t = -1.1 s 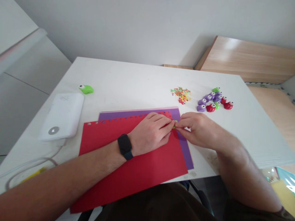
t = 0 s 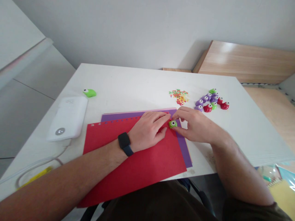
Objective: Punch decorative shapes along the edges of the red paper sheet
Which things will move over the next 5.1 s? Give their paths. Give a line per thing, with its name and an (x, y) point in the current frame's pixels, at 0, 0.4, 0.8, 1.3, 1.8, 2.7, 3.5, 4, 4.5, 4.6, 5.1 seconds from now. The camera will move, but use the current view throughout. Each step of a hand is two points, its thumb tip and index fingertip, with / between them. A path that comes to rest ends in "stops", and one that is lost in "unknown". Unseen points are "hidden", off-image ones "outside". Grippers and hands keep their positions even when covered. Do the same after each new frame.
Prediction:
green one-eyed craft punch: (173, 124) (176, 119) (180, 114) (182, 113) hidden hidden (182, 111) stops
small red paper cutouts: hidden hidden hidden (169, 119) (169, 122) (170, 108) (173, 104) (173, 104) (174, 104) (176, 103) hidden
left hand: (165, 127)/(171, 117) (162, 124)/(167, 112) (161, 123)/(167, 111) (156, 124)/(165, 119) (155, 125)/(162, 124) stops
right hand: (176, 126)/(173, 122) (178, 121)/(175, 119) (180, 116)/(180, 112) (182, 114)/(182, 110) (178, 121)/(170, 121) (175, 111)/(173, 106) (181, 104)/(182, 97) (184, 96)/(179, 96) (181, 98)/(175, 99) (182, 98)/(175, 98) (184, 97)/(180, 96)

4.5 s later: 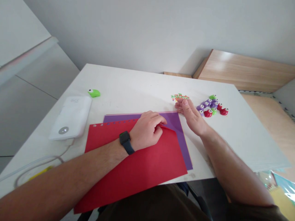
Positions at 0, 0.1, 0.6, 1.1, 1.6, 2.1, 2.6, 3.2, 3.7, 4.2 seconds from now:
red paper sheet: (136, 156) (136, 156) (136, 157) (137, 157) (137, 157) (137, 157) (135, 155) (130, 156) stops
green one-eyed craft punch: (186, 115) (186, 115) (186, 115) (189, 113) (186, 112) (177, 116) (178, 118) (194, 113) stops
green one-eyed craft punch: (94, 93) (94, 93) (94, 93) (94, 93) (94, 93) (94, 93) (94, 93) (94, 93) (94, 93) (106, 91)
left hand: (158, 127)/(166, 126) (158, 127)/(165, 126) (158, 127)/(166, 126) (160, 121)/(164, 119) (163, 119)/(163, 119) (163, 118)/(163, 118) (165, 114)/(164, 116) (157, 115)/(158, 111) (125, 95)/(121, 85) (111, 94)/(106, 85)
right hand: (184, 103)/(177, 103) (185, 103)/(178, 103) (187, 102)/(182, 100) (188, 115)/(188, 109) (187, 113)/(184, 108) (179, 118)/(175, 113) (181, 119)/(175, 114) (194, 113)/(190, 108) (189, 111)/(189, 106) (185, 110)/(185, 107)

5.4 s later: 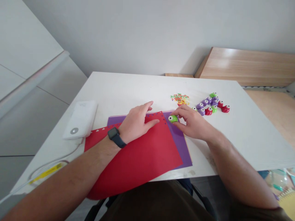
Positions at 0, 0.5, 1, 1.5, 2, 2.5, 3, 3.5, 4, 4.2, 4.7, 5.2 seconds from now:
green one-eyed craft punch: (173, 118) (170, 124) (169, 124) (167, 126) (168, 126) (169, 125) (168, 125) stops
left hand: (158, 120)/(155, 103) (151, 117)/(153, 109) (149, 115)/(153, 108) (150, 114)/(154, 108) (153, 112)/(157, 108) (153, 112)/(157, 108) (155, 112)/(158, 108) (156, 115)/(160, 110) (167, 133)/(172, 122) (165, 131)/(167, 119) (161, 136)/(160, 116) (155, 121)/(155, 113)
right hand: (175, 122)/(171, 118) (174, 126)/(169, 123) (174, 127)/(168, 124) (171, 129)/(165, 126) (172, 128)/(167, 125) (173, 128)/(167, 124) (172, 120)/(175, 123) (170, 123)/(175, 126) (171, 123)/(177, 127) (170, 123)/(177, 127) (170, 123)/(174, 125) (171, 124)/(173, 124)

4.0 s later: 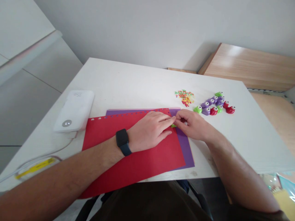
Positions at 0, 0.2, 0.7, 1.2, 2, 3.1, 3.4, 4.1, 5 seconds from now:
left hand: (171, 131)/(176, 120) (169, 129)/(171, 117) (163, 134)/(163, 112) (157, 118)/(158, 109) (154, 113)/(155, 107) (155, 112)/(156, 108) (154, 110)/(156, 110) (154, 110)/(157, 110) (170, 129)/(178, 121)
right hand: (175, 121)/(181, 125) (173, 121)/(180, 126) (174, 122)/(178, 124) (175, 123)/(176, 122) (177, 128)/(172, 124) (177, 127)/(172, 124) (177, 128)/(172, 124) (178, 127)/(172, 124) (177, 122)/(180, 124)

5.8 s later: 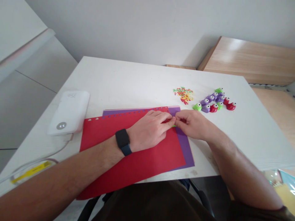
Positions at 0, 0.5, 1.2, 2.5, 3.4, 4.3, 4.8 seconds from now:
left hand: (166, 129)/(175, 123) (166, 128)/(176, 123) (165, 130)/(171, 114) (166, 129)/(169, 114) (168, 132)/(171, 124) (169, 135)/(176, 127) (171, 135)/(175, 127)
right hand: (176, 121)/(181, 127) (176, 121)/(182, 127) (179, 126)/(175, 123) (180, 131)/(175, 127) (179, 131)/(174, 127) (175, 126)/(182, 129) (175, 126)/(184, 131)

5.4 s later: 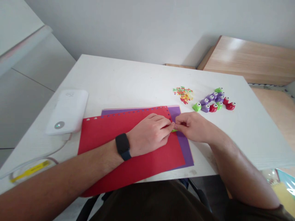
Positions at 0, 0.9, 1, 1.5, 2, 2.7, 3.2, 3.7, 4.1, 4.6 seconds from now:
red paper sheet: (132, 147) (132, 147) (132, 147) (132, 147) (133, 148) (131, 145) (130, 140) (122, 133) (120, 136) (121, 138)
green one-eyed craft punch: (174, 130) (175, 128) (175, 129) (177, 130) (176, 126) (176, 124) (177, 124) (178, 123) (178, 119) (180, 119)
left hand: (169, 133)/(174, 127) (167, 135)/(168, 118) (166, 134)/(166, 115) (162, 128)/(160, 108) (161, 125)/(156, 117) (150, 110)/(157, 110) (150, 108)/(157, 108) (150, 98)/(158, 98) (147, 105)/(152, 106) (151, 111)/(153, 109)
right hand: (175, 125)/(184, 131) (179, 131)/(175, 126) (179, 132)/(176, 128) (181, 133)/(177, 130) (180, 129)/(176, 124) (180, 127)/(177, 123) (180, 126)/(177, 123) (180, 126)/(176, 122) (181, 121)/(179, 118) (183, 121)/(180, 118)

